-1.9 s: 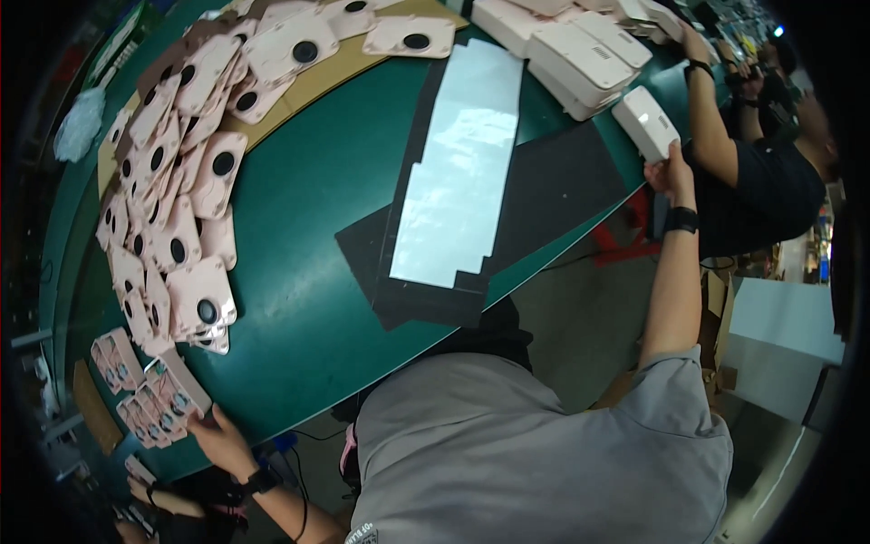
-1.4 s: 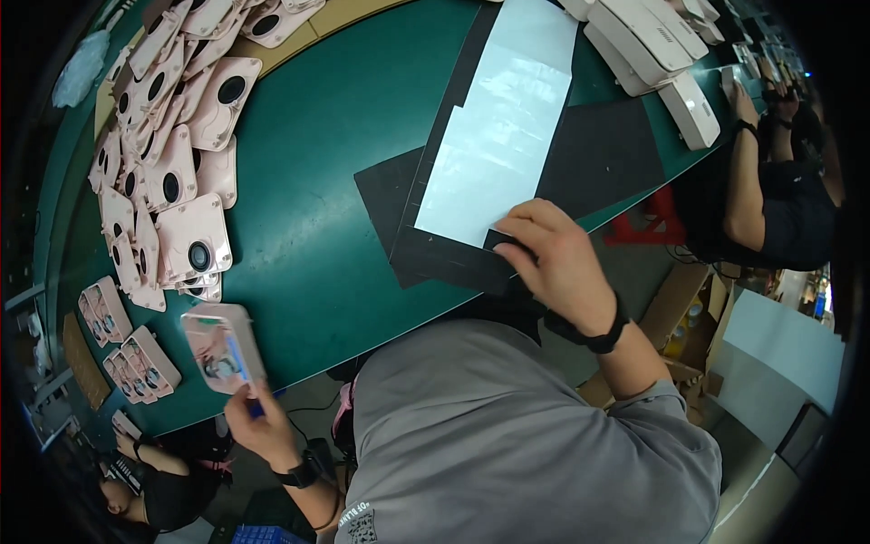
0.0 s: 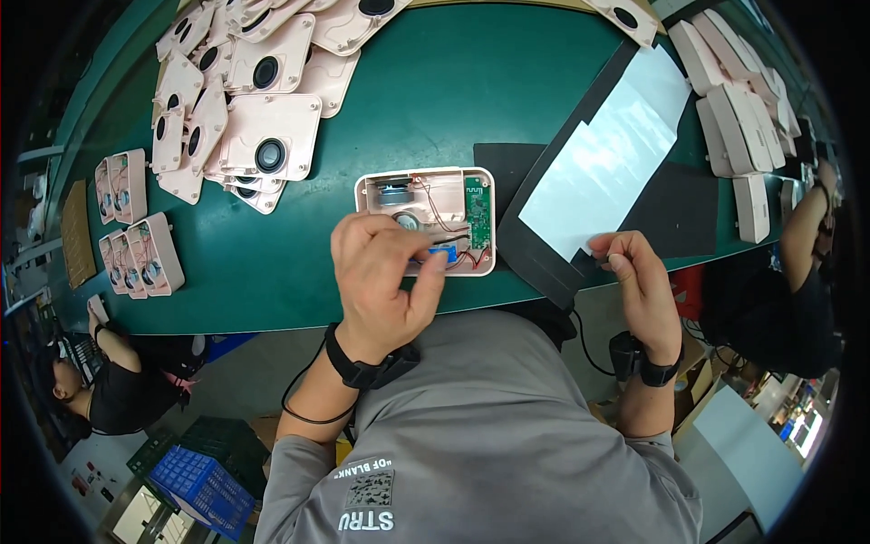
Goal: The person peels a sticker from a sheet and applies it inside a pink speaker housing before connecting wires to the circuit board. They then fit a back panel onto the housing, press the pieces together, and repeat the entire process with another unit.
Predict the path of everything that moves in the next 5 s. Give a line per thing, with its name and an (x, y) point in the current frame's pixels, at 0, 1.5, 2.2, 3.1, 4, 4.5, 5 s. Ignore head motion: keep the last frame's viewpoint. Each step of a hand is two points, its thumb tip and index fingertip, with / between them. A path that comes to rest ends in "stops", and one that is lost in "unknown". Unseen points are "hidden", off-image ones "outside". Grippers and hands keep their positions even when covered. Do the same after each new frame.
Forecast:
pink speaker housing: (426, 222) (366, 247) (369, 258) stops
small black sticker: (598, 258) (417, 275) (414, 272) (412, 257) (411, 260) (410, 266) (415, 270)
left hand: (434, 252)/(426, 236) (409, 277)/(407, 267) (408, 278)/(407, 271) (411, 271)/(402, 268) (400, 276)/(395, 269) (402, 275)/(397, 268) (407, 281)/(399, 274)
right hand: (613, 253)/(610, 259) (434, 280)/(426, 267) (425, 265)/(416, 258) (424, 259)/(419, 242) (430, 262)/(419, 257) (436, 273)/(414, 266) (432, 275)/(416, 265)

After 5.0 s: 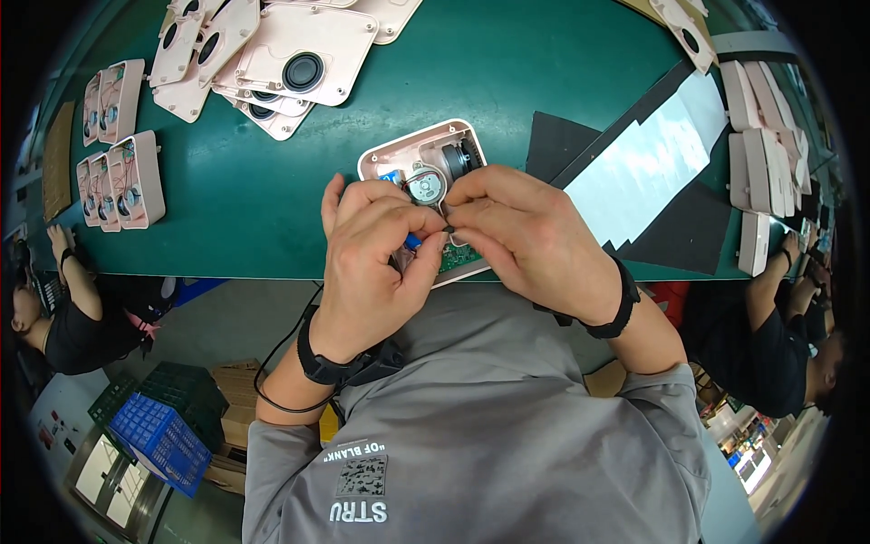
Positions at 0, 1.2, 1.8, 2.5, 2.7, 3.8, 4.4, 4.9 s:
pink speaker housing: (430, 204) (435, 204) (431, 204) (428, 200) (464, 201) (487, 188) stops
small black sticker: (449, 228) (453, 226) (450, 228) (441, 223) (511, 184) stops
left hand: (436, 239)/(432, 230) (436, 244)/(444, 235) (433, 235)/(439, 228) (432, 243)/(429, 225) (433, 269)/(418, 180) (473, 205)/(473, 128) (469, 200)/(477, 149) (470, 201)/(466, 146)
right hand: (468, 237)/(457, 222) (478, 238)/(465, 225) (478, 241)/(463, 219) (500, 239)/(497, 210) (538, 194)/(533, 171) (509, 228)/(508, 210) (508, 190)/(511, 161) (506, 197)/(506, 174)

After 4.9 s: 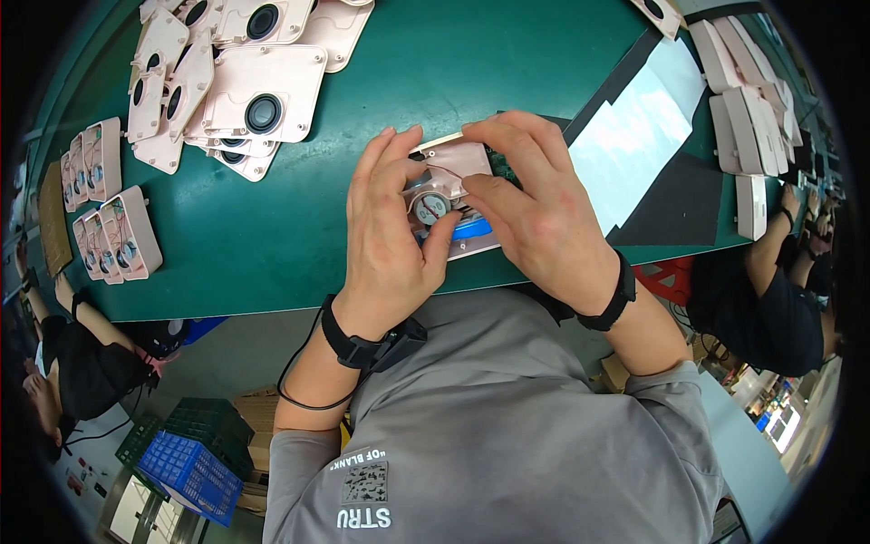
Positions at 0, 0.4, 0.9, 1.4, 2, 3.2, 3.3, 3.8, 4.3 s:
pink speaker housing: (453, 197) (463, 195) (460, 192) (457, 192) (460, 197) (460, 195) (459, 196) (468, 200) (469, 209)
left hand: (445, 212)/(427, 162) (438, 210)/(447, 165) unknown
right hand: (478, 204)/(472, 183) (534, 223)/(527, 193) (538, 239)/(531, 216) (496, 205)/(496, 190) (516, 219)/(496, 204) (512, 216)/(505, 204) (511, 219)/(503, 203) (511, 256)/(500, 212) (305, 120)/(294, 71)

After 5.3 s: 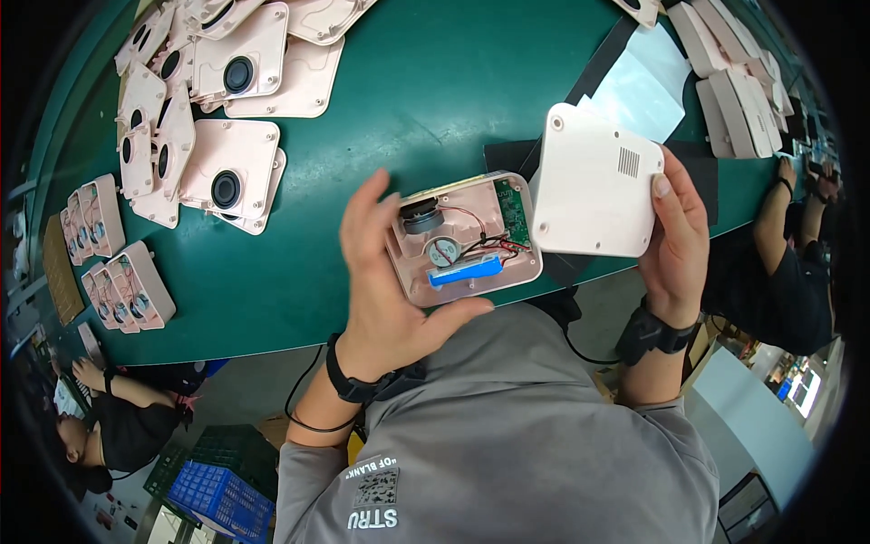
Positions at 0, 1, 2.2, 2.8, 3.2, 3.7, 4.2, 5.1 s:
pink speaker housing: (462, 239) (441, 199) (482, 239) (732, 206) (746, 167) (760, 203) stops
pink back panel with black diaphragm: (595, 182) (451, 237) (478, 235) (736, 204) (747, 166) (764, 202) stops
pink speaker housing: (140, 286) (140, 286) (140, 286) (140, 286) (140, 286) (175, 269) (292, 287) (389, 223)
pink speaker housing: (116, 295) (116, 295) (116, 295) (116, 295) (116, 295) (138, 287) (213, 288) (212, 297)
pink speaker housing: (96, 296) (96, 296) (96, 296) (96, 296) (96, 296) (115, 300) (165, 306) (162, 308)
pink back panel with black diaphragm: (228, 167) (228, 167) (228, 167) (228, 167) (228, 167) (228, 167) (242, 160) (508, 35)
left hand: (458, 266)/(391, 202) (397, 253)/(396, 270) (466, 312)/(466, 235) (406, 285)/(359, 230) (179, 299)/(138, 306) (133, 274)/(121, 289) (226, 282)/(181, 294) (395, 285)/(389, 276)
right hand: (657, 175)/(636, 143) (530, 217)/(524, 185) (474, 242)/(506, 238) (742, 234)/(725, 233) (749, 188)/(741, 184) (555, 210)/(552, 184) (290, 192)/(273, 157) (548, 145)/(548, 117)

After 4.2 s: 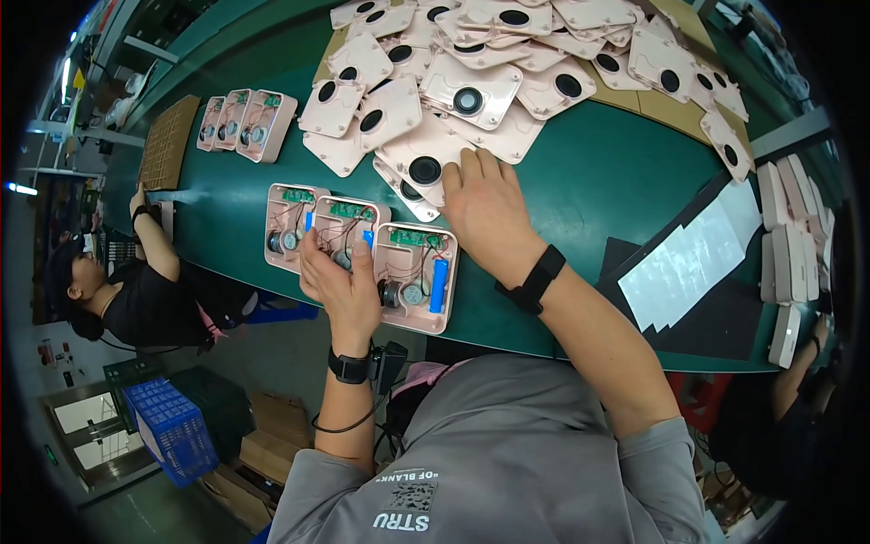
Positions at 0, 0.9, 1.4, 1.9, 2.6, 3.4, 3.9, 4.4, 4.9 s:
pink speaker housing: (413, 277) (525, 261) (541, 255) (541, 254) (552, 279) stops
pink back panel with black diaphragm: (428, 160) (645, 164) stops
small black sticker: hidden hidden (616, 297) (612, 299) (594, 307) (571, 307) (563, 302) (564, 295) (558, 300)
left hand: (362, 243)/(307, 231) (507, 309)/(510, 299) (570, 353)/(590, 329) (559, 320)/(574, 302) (551, 319)/(555, 286) (547, 310)/(553, 299) (548, 311)/(554, 302) (552, 315)/(552, 307) (549, 308)/(552, 300)
right hand: (454, 205)/(455, 173) (646, 250)/(652, 230) (613, 308)/(620, 295) (615, 310)/(621, 301) (608, 307)/(601, 307) (585, 309)/(585, 300) (571, 305)/(575, 296) stops

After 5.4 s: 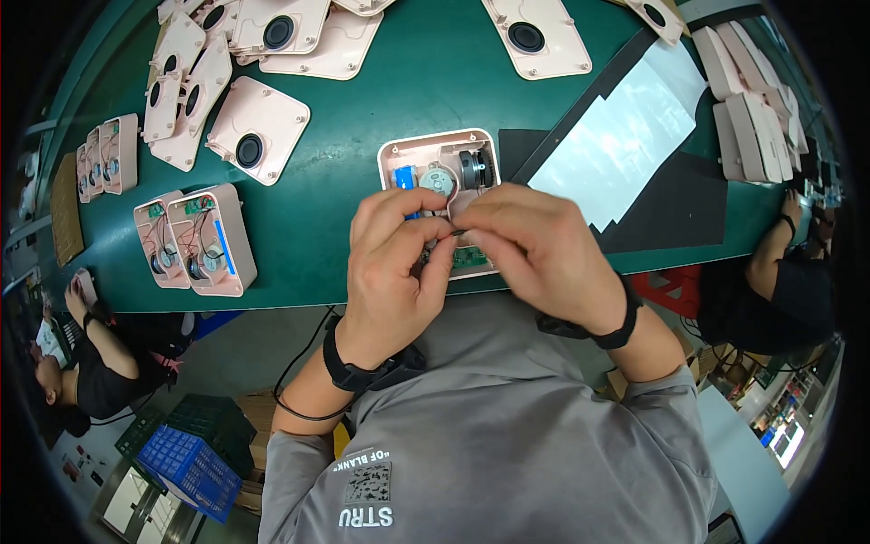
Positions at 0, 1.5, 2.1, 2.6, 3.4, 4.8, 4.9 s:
small black sticker: (454, 228) (453, 227) (455, 207) hidden hidden hidden hidden
left hand: (444, 242)/(443, 229) (432, 240)/(444, 229) (442, 278)/(418, 219) (466, 248)/(429, 136) (471, 242)/(431, 135) (443, 221)/(442, 178) (444, 220)/(441, 179)
right hand: (476, 236)/(469, 221) (473, 242)/(464, 228) (505, 195)/(504, 173) (463, 229)/(458, 203) (476, 207)/(468, 194) (483, 226)/(474, 204) (480, 222)/(470, 201)

